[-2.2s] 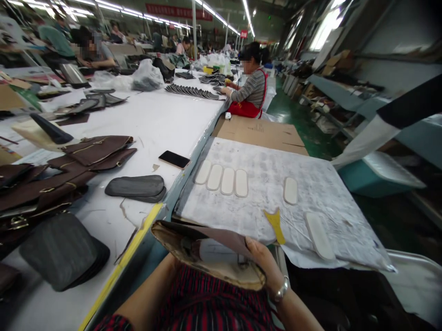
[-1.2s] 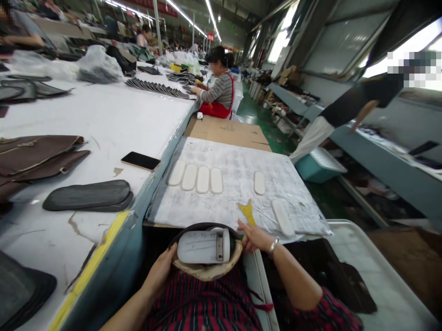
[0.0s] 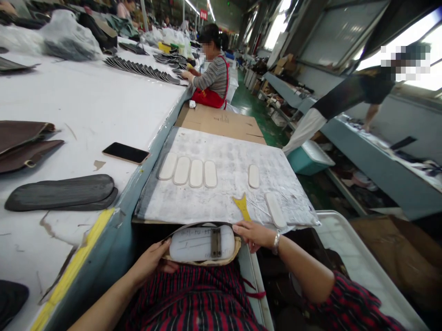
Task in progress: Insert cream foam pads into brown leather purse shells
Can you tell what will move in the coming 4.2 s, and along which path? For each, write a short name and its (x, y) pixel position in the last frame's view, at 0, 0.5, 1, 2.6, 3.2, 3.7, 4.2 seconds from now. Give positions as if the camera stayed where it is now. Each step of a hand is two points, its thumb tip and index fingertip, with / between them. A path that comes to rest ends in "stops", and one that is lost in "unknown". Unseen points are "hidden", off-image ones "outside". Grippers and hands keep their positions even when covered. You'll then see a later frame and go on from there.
left hand: (174, 240)/(178, 246) (174, 241)/(178, 247) (186, 227)/(184, 234) (173, 243)/(169, 257) (175, 242)/(168, 257) unknown
right hand: (234, 227)/(234, 228) (227, 240)/(227, 233) (226, 229)/(223, 230) (242, 244)/(243, 252) (242, 236)/(242, 253) (244, 244)/(249, 255) (241, 239)/(243, 249)

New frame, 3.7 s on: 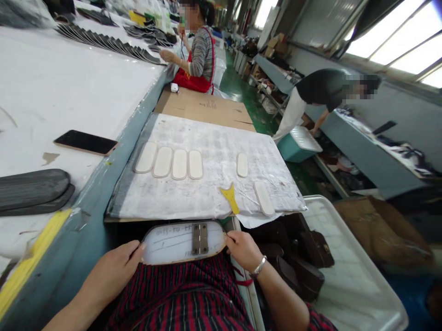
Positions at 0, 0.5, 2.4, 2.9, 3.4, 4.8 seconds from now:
cream oval foam pad: (264, 198) (264, 198) (264, 198) (264, 198) (268, 192) (243, 199)
right hand: (228, 237)/(232, 249) (225, 232)/(227, 243) (224, 250)/(223, 250) (243, 216)/(244, 203) (273, 198)/(265, 193) (270, 215)/(244, 206)

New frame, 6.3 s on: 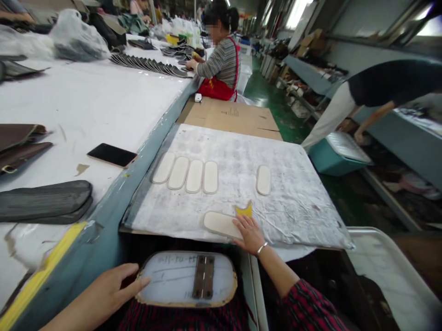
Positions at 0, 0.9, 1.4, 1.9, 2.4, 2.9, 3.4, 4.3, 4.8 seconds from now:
brown leather purse shell on a hinged plastic form: (186, 279) (191, 280) (191, 280) (194, 281) (184, 277) (191, 282) (193, 301) (192, 290) (189, 290)
cream oval foam pad: (224, 224) (221, 225) (221, 225) (228, 219) (226, 216) (229, 215) (195, 303) (190, 282) (184, 292)
left hand: (147, 279)/(135, 289) (142, 271)/(131, 289) (143, 269)/(133, 289) (146, 297)/(151, 272) (146, 295)/(148, 272) (140, 300)/(146, 272) (135, 292)/(145, 269) (146, 280)/(149, 275) (142, 283)/(146, 276)

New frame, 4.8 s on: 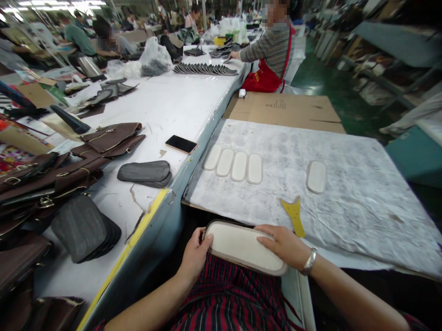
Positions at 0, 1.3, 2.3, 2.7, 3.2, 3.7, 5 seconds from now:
brown leather purse shell on a hinged plastic form: (245, 251) (240, 243) (241, 243) (240, 243) (245, 249) (243, 247) (243, 246)
left hand: (212, 233)/(212, 232) (258, 284)/(276, 257) (263, 269)/(278, 258) (270, 295)/(278, 258) (209, 228)/(204, 230) (221, 222)/(223, 205) (226, 228)/(237, 221)
right hand: (260, 237)/(251, 231) (325, 238)/(313, 233) (292, 253)/(286, 259) (282, 252)/(286, 259) (280, 250)/(285, 260) (287, 233)/(286, 242) (244, 221)/(232, 226)

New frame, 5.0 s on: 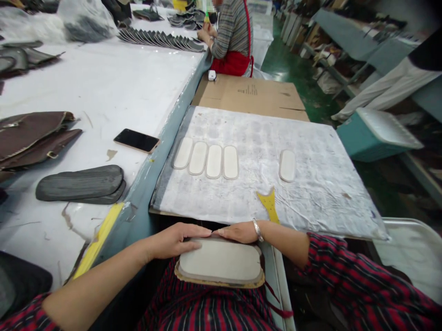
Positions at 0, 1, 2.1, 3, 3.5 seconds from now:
brown leather purse shell on a hinged plastic form: (220, 263) (225, 270) (210, 262) (222, 262) (218, 255)
cream oval foam pad: (220, 260) (225, 266) (210, 259) (222, 261) (218, 254)
left hand: (199, 247)/(212, 234) (230, 326)/(237, 286) (199, 282)/(197, 258) (218, 280)/(221, 239) (241, 286)/(246, 239)
right hand: (219, 233)/(208, 237) (254, 307)/(247, 274) (223, 289)/(225, 228) (280, 215)/(285, 209) (271, 211)/(276, 208)

